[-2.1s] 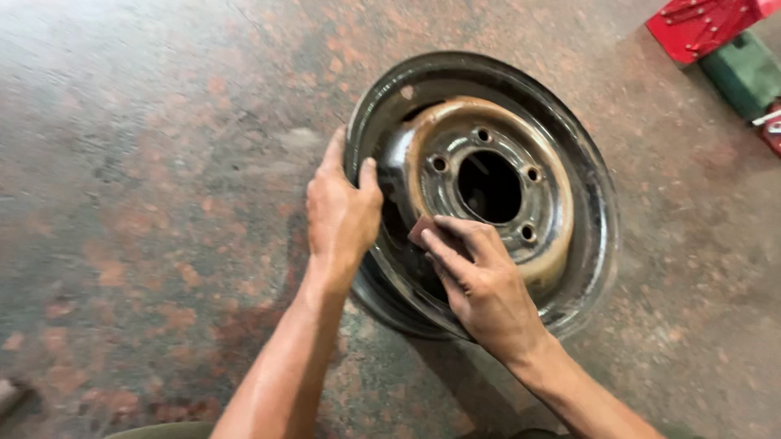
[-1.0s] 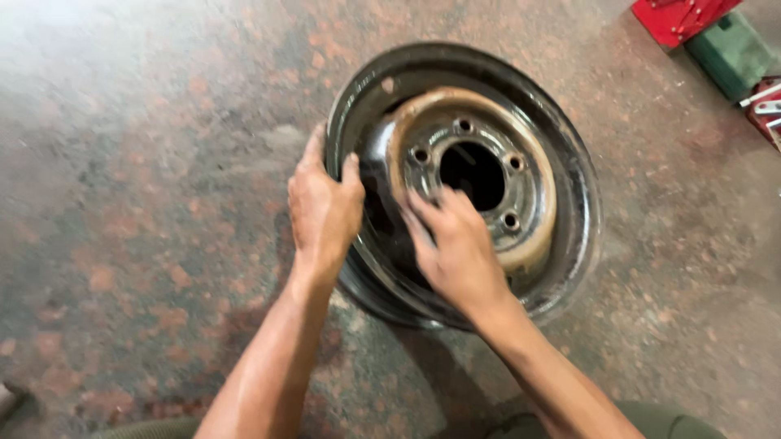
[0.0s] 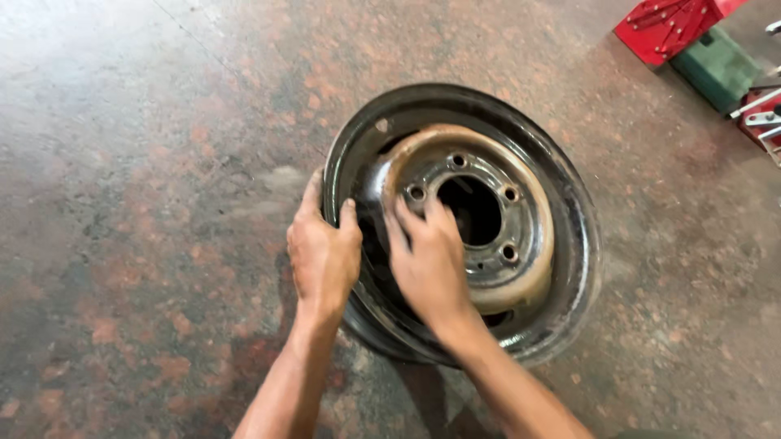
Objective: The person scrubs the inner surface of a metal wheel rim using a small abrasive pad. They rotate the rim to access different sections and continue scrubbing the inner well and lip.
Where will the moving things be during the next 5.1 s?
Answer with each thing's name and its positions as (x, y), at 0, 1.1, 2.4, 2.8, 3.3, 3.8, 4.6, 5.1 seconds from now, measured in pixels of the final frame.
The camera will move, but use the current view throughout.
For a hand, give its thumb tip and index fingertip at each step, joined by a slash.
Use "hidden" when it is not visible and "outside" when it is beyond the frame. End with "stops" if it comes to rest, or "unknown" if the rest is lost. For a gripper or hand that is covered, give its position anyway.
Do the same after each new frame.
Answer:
small reddish-brown abrasive pad: (390, 207) (428, 267) (450, 239) (454, 228) (458, 231) (455, 241) (464, 230) (460, 230)
left hand: (348, 199)/(322, 167) (351, 195)/(323, 162) (405, 199)/(384, 173) (462, 256)/(439, 214) (448, 241)/(435, 229) (449, 238)/(443, 226) (455, 242)/(458, 234) (457, 244)/(454, 228)
right hand: (389, 217)/(390, 197) (426, 277)/(421, 251) (464, 220)/(462, 195) (477, 217)/(474, 203) (464, 227)/(474, 191) (457, 253)/(444, 230) (467, 229)/(494, 181) (482, 227)/(465, 202)

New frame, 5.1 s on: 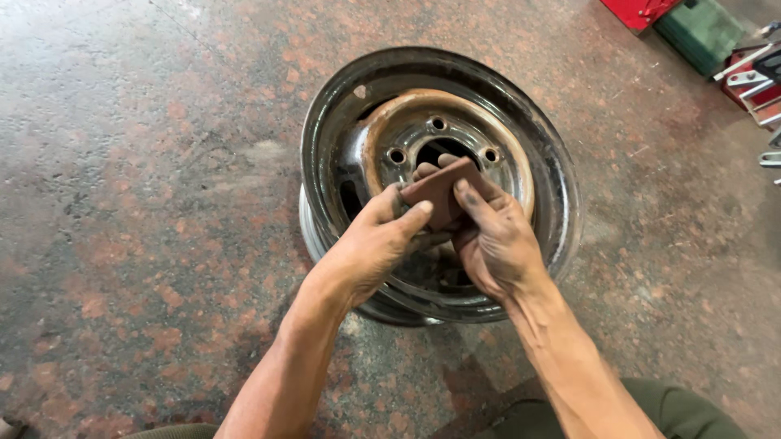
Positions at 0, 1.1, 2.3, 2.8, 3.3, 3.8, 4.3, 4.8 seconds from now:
small reddish-brown abrasive pad: (442, 191) (452, 189) (411, 199) (382, 216) (366, 191) (378, 220) (361, 173) (371, 191)
left hand: (438, 204)/(437, 192) (421, 189)/(445, 212) (411, 201)/(405, 198) (334, 161)/(308, 136) (317, 162)/(295, 145) (307, 162)/(291, 143) stops
right hand: (462, 186)/(445, 164) (487, 188)/(442, 155) (429, 228)/(415, 198) (408, 239)/(386, 201) (394, 218)/(371, 180) (398, 239)/(376, 200) (376, 197)/(360, 163) (378, 218)/(376, 174)

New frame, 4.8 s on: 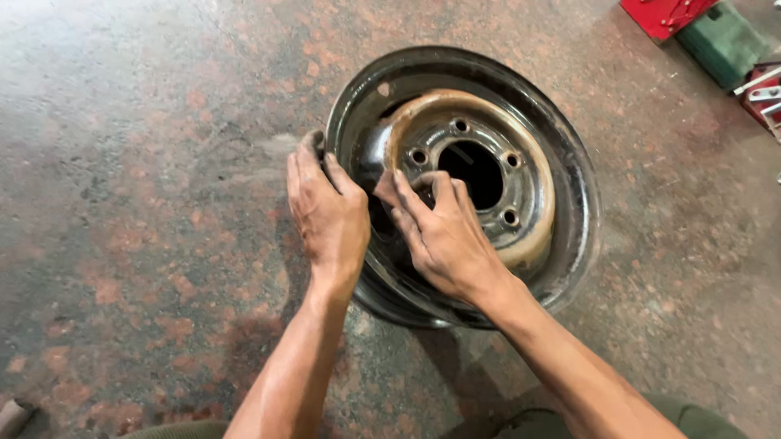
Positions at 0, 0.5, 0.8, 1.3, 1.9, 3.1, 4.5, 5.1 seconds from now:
small reddish-brown abrasive pad: (389, 188) (378, 172) (382, 162) (402, 215) (383, 207) (375, 133) (381, 113) (393, 116)
right hand: (395, 216)/(395, 171) (383, 199)/(377, 169) (388, 194)/(383, 165) (400, 226)/(394, 187) (387, 215)/(378, 183) (381, 151)/(368, 143) (390, 146)/(375, 132) (395, 142)/(380, 131)

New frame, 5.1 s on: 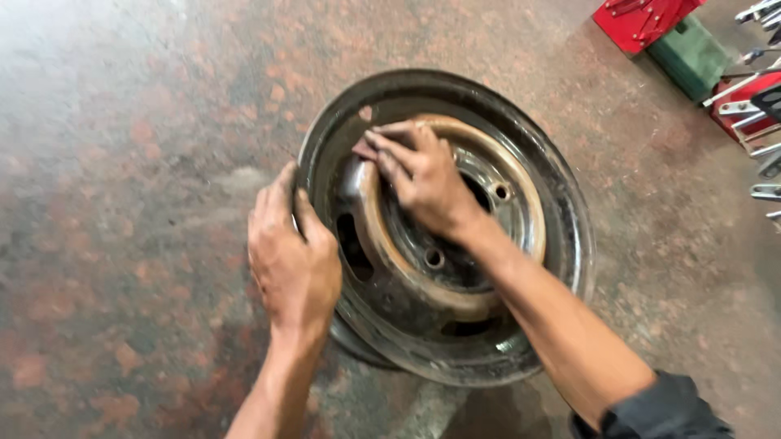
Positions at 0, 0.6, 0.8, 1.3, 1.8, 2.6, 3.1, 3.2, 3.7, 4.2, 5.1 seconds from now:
small reddish-brown abrasive pad: (367, 146) (380, 143) (384, 134) (352, 161) (359, 200) (364, 221) (357, 212) (363, 237) (384, 247) (346, 200) (386, 264)
left hand: (297, 202)/(289, 175) (300, 185)/(292, 160) (301, 197)/(291, 171) (297, 183)/(291, 156) (301, 182)/(291, 157) (314, 215)/(287, 194) (309, 213)/(293, 193) (308, 217)/(293, 197) (300, 210)/(284, 188) stops
right hand: (370, 175)/(354, 162) (386, 170)/(368, 149) (391, 182)/(365, 157) (381, 202)/(354, 187) (375, 209)/(356, 188) (385, 215)/(358, 189) (375, 235)/(353, 201) (380, 277)/(365, 225) (390, 277)/(382, 230) (352, 230)/(345, 188) (391, 289)/(381, 240)

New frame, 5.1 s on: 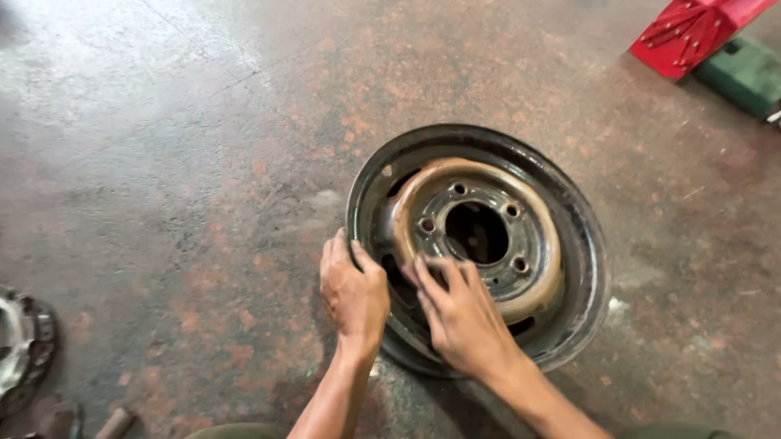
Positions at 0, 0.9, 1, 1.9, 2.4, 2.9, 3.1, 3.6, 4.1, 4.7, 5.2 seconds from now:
small reddish-brown abrasive pad: (414, 271) (404, 229) (404, 236) (399, 234) (413, 248) (412, 252) (414, 253) (403, 252) (393, 229) (391, 239) (418, 260)
right hand: (418, 290)/(409, 254) (405, 255)/(404, 223) (413, 268)/(410, 233) (414, 275)/(412, 244) (420, 276)/(416, 246) (424, 285)/(419, 258) (420, 277)/(414, 250) (405, 269)/(402, 243) (395, 253)/(393, 229) (398, 265)/(398, 242) (425, 281)/(421, 256)

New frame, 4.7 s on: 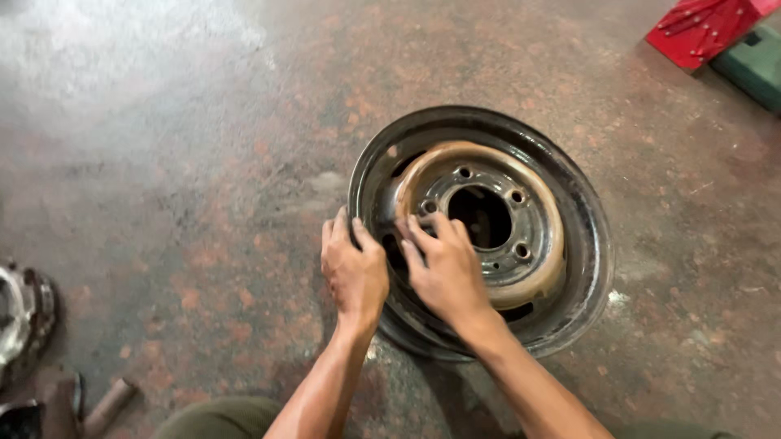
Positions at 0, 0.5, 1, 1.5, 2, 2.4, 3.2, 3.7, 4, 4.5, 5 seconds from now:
small reddish-brown abrasive pad: (405, 226) (432, 249) (420, 231) (416, 221) (440, 260) (421, 236) (421, 222) (442, 258) (428, 236) (434, 249) (444, 255)
left hand: (358, 223)/(348, 209) (371, 221)/(360, 208) (370, 221)/(359, 207) (367, 213)/(357, 200) (369, 222)/(360, 209) (367, 221)/(359, 207) (368, 218)/(356, 205) (368, 221)/(358, 206) (375, 221)/(365, 206) (374, 227)/(363, 211) (376, 214)/(350, 183)
right hand: (411, 253)/(412, 229) (439, 270)/(436, 244) (432, 261)/(431, 236) (421, 243)/(418, 221) (439, 273)/(436, 247) (426, 256)/(425, 232) (422, 244)/(420, 221) (445, 276)/(434, 251) (438, 262)/(431, 237) (441, 271)/(435, 244) (455, 279)/(450, 250)

